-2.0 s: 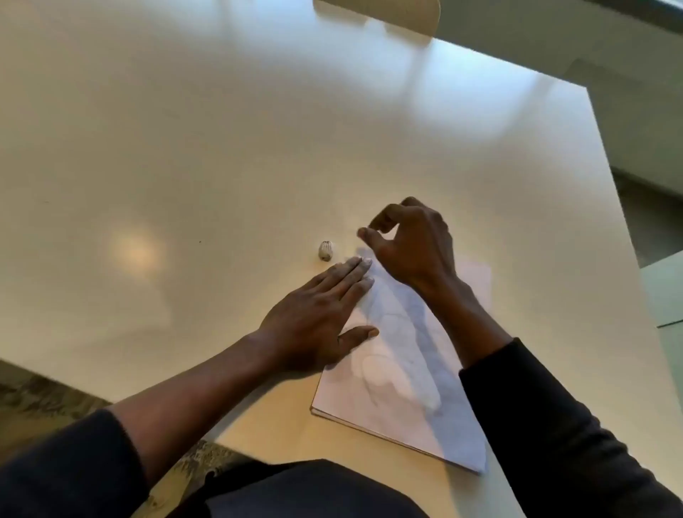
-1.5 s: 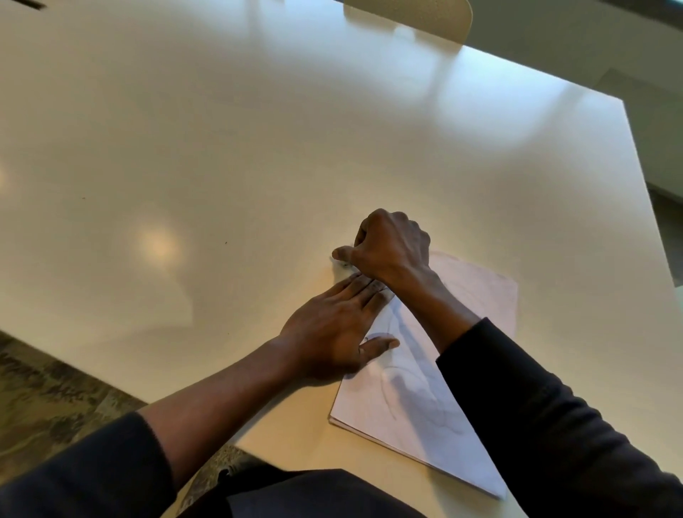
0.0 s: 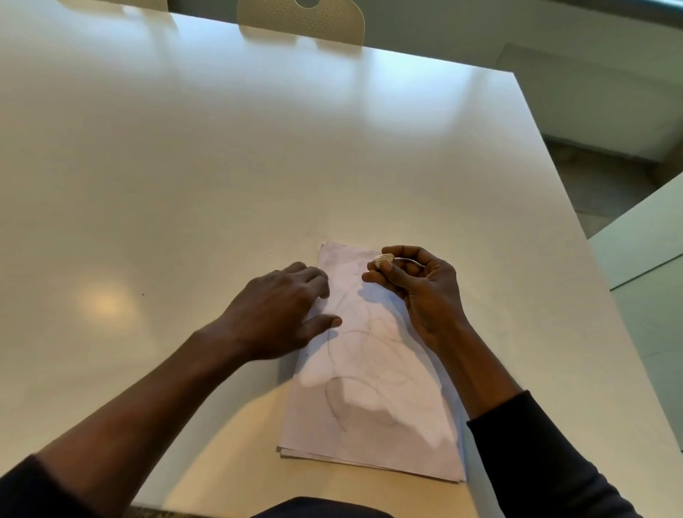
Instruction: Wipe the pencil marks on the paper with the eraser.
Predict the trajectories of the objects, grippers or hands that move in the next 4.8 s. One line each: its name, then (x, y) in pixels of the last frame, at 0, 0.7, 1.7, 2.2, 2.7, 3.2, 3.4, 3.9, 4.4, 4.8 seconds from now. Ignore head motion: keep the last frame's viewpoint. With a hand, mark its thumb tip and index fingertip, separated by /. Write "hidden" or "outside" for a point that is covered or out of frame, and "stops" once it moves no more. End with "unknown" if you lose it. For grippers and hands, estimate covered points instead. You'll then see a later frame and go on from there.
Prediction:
small white eraser: (384, 260) (363, 279) (361, 279) (361, 265) (349, 276) (377, 264) (373, 270) (371, 266) (383, 262) (381, 272)
left hand: (343, 317)/(329, 291) (338, 332)/(344, 248) stops
right hand: (384, 265)/(384, 252) (359, 282)/(365, 275) (356, 283)/(364, 273) (357, 268)/(363, 261) (343, 281)/(351, 270) (374, 266)/(379, 261) (370, 272)/(375, 265) (367, 268)/(373, 262) (378, 265)/(383, 260) (375, 276)/(382, 270)

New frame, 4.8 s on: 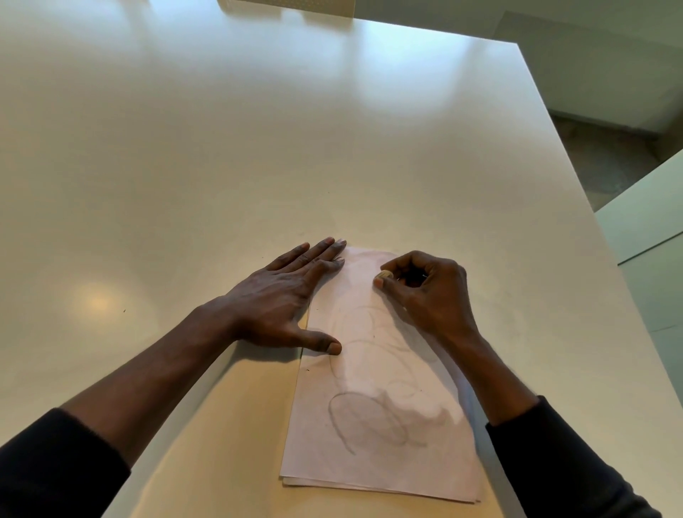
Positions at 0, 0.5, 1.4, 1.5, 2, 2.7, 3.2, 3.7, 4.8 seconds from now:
small white eraser: (384, 276) (394, 264) (394, 265) (380, 278) (397, 266) (384, 281) (389, 283) stops
right hand: (378, 279)/(385, 273) (390, 267)/(395, 261) (390, 269)/(397, 263) (375, 281)/(383, 273) (392, 268)/(399, 264) (378, 285)/(385, 276) (384, 287)/(390, 278) stops

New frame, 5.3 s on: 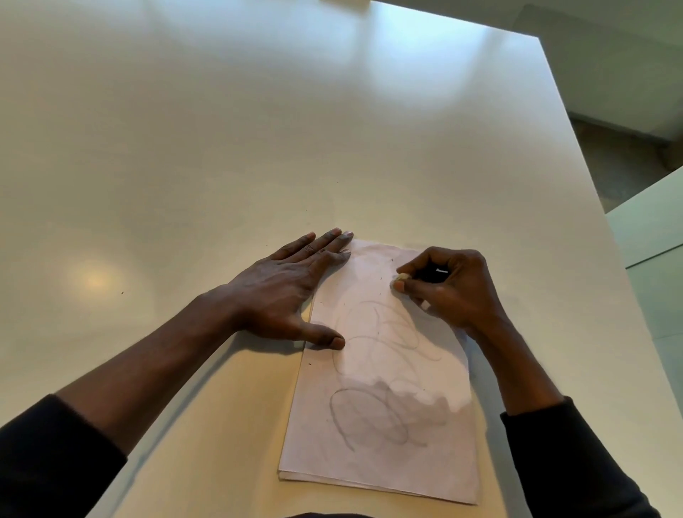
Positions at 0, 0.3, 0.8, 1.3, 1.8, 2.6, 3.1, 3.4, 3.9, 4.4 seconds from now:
small white eraser: (402, 278) (405, 277) (403, 283) (413, 297) (409, 271) (387, 290) (422, 271) (414, 267) (417, 279) (421, 276)
left hand: (346, 337)/(349, 240) (345, 337)/(348, 241) (377, 346)/(378, 246) (377, 349)/(377, 250) (375, 350)/(376, 251) (375, 350)/(376, 252) (392, 322)/(377, 252) (391, 324)/(384, 247) (389, 325)/(389, 250) (387, 326)/(387, 252)
right hand: (395, 283)/(403, 274) (396, 284)/(406, 279) (396, 291)/(402, 275) (408, 305)/(410, 293) (404, 276)/(408, 266) (382, 294)/(386, 283) (418, 270)/(421, 266) (409, 266)/(414, 260) (411, 280)/(415, 271) (415, 280)/(417, 269)

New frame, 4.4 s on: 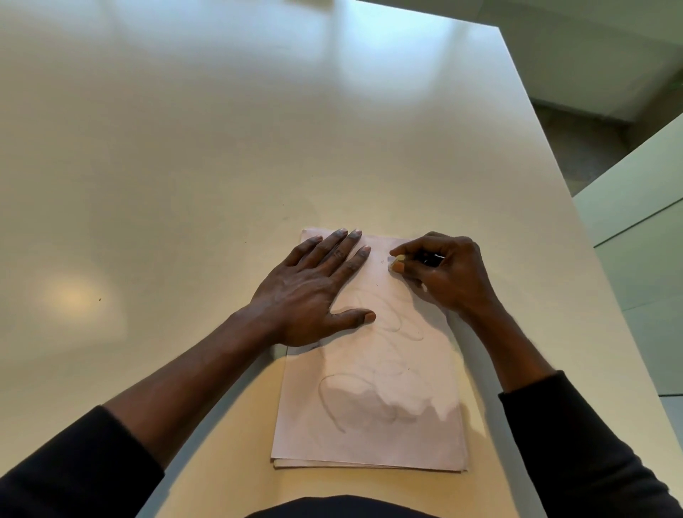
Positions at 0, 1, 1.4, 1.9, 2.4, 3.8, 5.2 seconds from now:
small white eraser: (399, 260) (410, 271) (416, 272) (420, 275) (426, 291) (429, 273) (410, 277)
right hand: (394, 264)/(396, 253) (414, 273)/(401, 271) (420, 276)/(408, 273) (423, 280)/(414, 275) (431, 295)/(422, 291) (428, 277)/(428, 270) (410, 283)/(406, 275)

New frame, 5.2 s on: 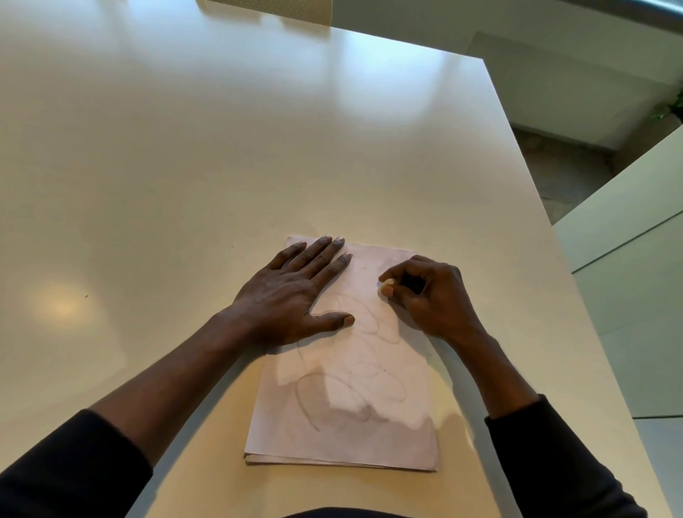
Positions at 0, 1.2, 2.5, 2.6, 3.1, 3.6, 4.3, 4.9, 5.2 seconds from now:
small white eraser: (387, 283) (370, 282) (312, 301) (308, 305) (304, 296) (306, 300) (308, 327) (305, 337) (315, 335)
left hand: (350, 313)/(346, 245) (349, 315)/(346, 246) (304, 366)/(304, 258) (304, 365)/(304, 259) (304, 364)/(304, 259) (304, 365)/(304, 260) stops
right hand: (387, 289)/(384, 281) (369, 285)/(367, 276) (309, 306)/(310, 297) (306, 310)/(306, 299) (305, 300)/(305, 291) (306, 304)/(306, 295) (306, 331)/(306, 319) (306, 342)/(306, 331) (314, 341)/(316, 329)

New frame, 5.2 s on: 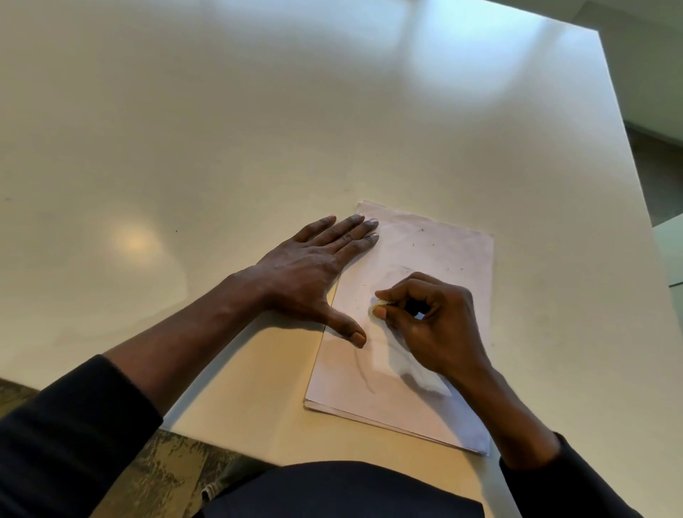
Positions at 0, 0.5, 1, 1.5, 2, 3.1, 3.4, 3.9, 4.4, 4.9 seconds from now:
small white eraser: (380, 304) (371, 320) (401, 304) (393, 292) (383, 295) (391, 321) (414, 299) (411, 299) (405, 291) (422, 281)
left hand: (363, 335)/(376, 226) (364, 335)/(375, 227) (367, 335)/(378, 226) (367, 335)/(378, 226) (368, 335)/(378, 226) (368, 335)/(377, 225) (368, 335)/(377, 226) (397, 328)/(387, 224) stops
right hand: (377, 310)/(381, 298) (369, 322)/(373, 313) (398, 309)/(405, 300) (389, 293)/(396, 286) (379, 297)/(387, 289) (388, 325)/(393, 316) (407, 303)/(416, 298) (407, 302)/(415, 294) (402, 297)/(406, 288) (419, 284)/(424, 277)

